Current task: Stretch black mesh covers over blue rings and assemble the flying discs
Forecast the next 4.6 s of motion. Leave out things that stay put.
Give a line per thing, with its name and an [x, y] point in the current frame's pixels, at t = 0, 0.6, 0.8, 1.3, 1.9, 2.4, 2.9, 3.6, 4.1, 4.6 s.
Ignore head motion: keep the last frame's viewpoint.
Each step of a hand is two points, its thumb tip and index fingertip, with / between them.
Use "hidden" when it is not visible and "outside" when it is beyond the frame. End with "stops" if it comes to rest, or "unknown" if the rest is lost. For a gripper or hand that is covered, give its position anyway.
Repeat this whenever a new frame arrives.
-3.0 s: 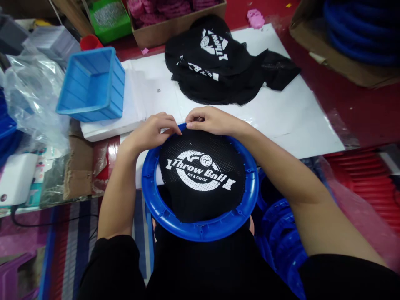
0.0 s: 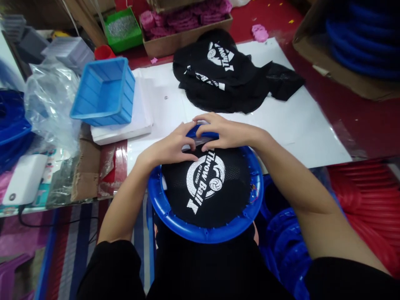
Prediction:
blue ring with black mesh cover: [206, 183] [206, 184] [204, 181] [202, 176] [200, 174] [197, 173] [198, 173] [208, 176] [209, 179] [211, 179]
left hand: [195, 160]/[191, 155] [188, 157]/[178, 156] [185, 150]/[176, 149] [179, 138]/[176, 140] [180, 130]/[179, 133] [176, 126]/[174, 132] [174, 128]/[173, 132] [184, 140]/[178, 140] [190, 146]/[188, 143] [191, 140]/[187, 137]
right hand: [203, 150]/[200, 143] [215, 154]/[216, 149] [218, 150]/[221, 146] [219, 135]/[224, 135] [217, 130]/[220, 132] [211, 130]/[216, 130] [208, 127]/[216, 130] [225, 131]/[224, 128] [214, 149]/[212, 143] [219, 142]/[227, 140]

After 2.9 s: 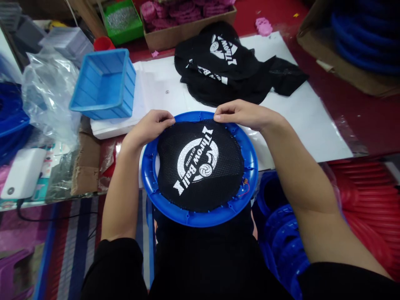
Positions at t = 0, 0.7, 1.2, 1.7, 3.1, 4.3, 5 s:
blue ring with black mesh cover: [199, 167] [209, 171] [210, 173] [213, 173] [213, 172] [212, 179] [213, 178]
left hand: [175, 122]/[174, 126] [185, 134]/[179, 134] [191, 141]/[189, 137] [193, 134]/[188, 132] [187, 126]/[183, 130] [198, 127]/[198, 132] [194, 128]/[197, 126]
right hand: [210, 121]/[217, 124] [227, 125]/[226, 123] [216, 143]/[213, 138] [221, 136]/[228, 134] [225, 127]/[223, 129] [218, 135]/[220, 136] [212, 126]/[216, 128]

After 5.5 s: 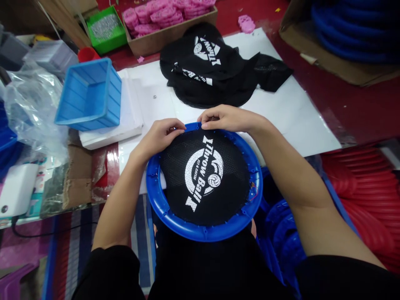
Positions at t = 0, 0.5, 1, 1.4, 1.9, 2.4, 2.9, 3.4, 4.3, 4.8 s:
left hand: [183, 131]/[186, 132] [183, 131]/[186, 133] [189, 130]/[189, 134] [189, 131]/[189, 134] [190, 141]/[194, 136] [184, 133]/[190, 133] [191, 140]/[196, 136] [189, 139]/[193, 137] [191, 149]/[194, 138] [190, 142]/[193, 139]
right hand: [201, 130]/[205, 131] [199, 129]/[200, 129] [194, 132]/[193, 133] [193, 129]/[194, 131] [197, 127]/[192, 131] [199, 129]/[197, 130] [202, 133]/[202, 138] [202, 134]/[200, 138] [206, 136]/[200, 138] [202, 141]/[199, 142]

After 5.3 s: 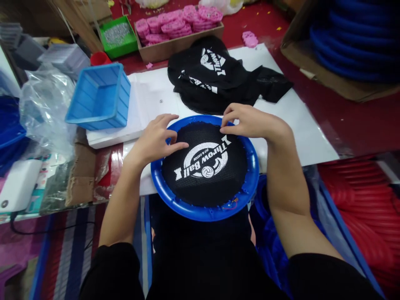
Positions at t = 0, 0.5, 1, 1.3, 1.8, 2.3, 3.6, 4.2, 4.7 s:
blue ring with black mesh cover: [205, 167] [207, 173] [210, 179] [206, 179] [206, 179] [206, 179] stops
left hand: [186, 144]/[174, 146] [189, 154]/[182, 149] [186, 144]/[182, 144] [182, 140]/[180, 142] [179, 135]/[182, 138] [182, 134]/[183, 132] stops
right hand: [220, 131]/[221, 133] [221, 131]/[218, 128] [205, 140]/[204, 141] [205, 135]/[205, 136] [205, 133]/[205, 135] [206, 129]/[207, 134] [202, 129]/[202, 131] [205, 126]/[202, 128] [207, 127]/[204, 130]

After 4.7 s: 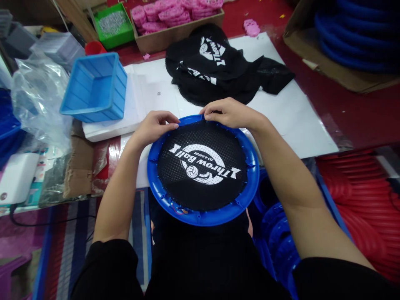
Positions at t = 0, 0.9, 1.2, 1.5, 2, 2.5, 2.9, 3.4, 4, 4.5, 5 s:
left hand: [178, 127]/[179, 125] [189, 135]/[190, 133] [188, 139]/[189, 133] [189, 139]/[188, 135] [186, 127]/[185, 129] [184, 125]/[187, 123] [183, 126]/[188, 127] [181, 125]/[188, 128] [182, 126]/[186, 127] [185, 132]/[187, 130] [188, 141]/[195, 127]
right hand: [205, 119]/[202, 122] [197, 135]/[190, 135] [198, 139]/[187, 136] [198, 141]/[196, 137] [194, 127]/[196, 127] [192, 122]/[191, 124] [193, 122]/[190, 124] [194, 123]/[192, 124] [198, 123]/[193, 124] [196, 129]/[195, 131] [206, 145]/[204, 136]

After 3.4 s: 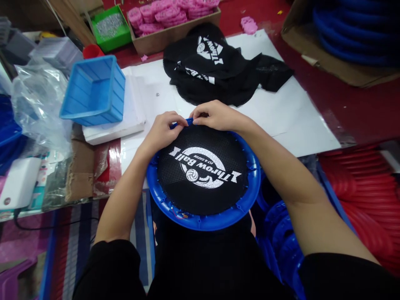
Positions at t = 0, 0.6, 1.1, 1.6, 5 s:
left hand: [180, 126]/[188, 128] [181, 127]/[186, 128] [184, 132]/[186, 131] [188, 142]/[195, 127] unknown
right hand: [193, 123]/[191, 125] [197, 123]/[193, 125] [195, 129]/[195, 131] [206, 145]/[204, 136] unknown

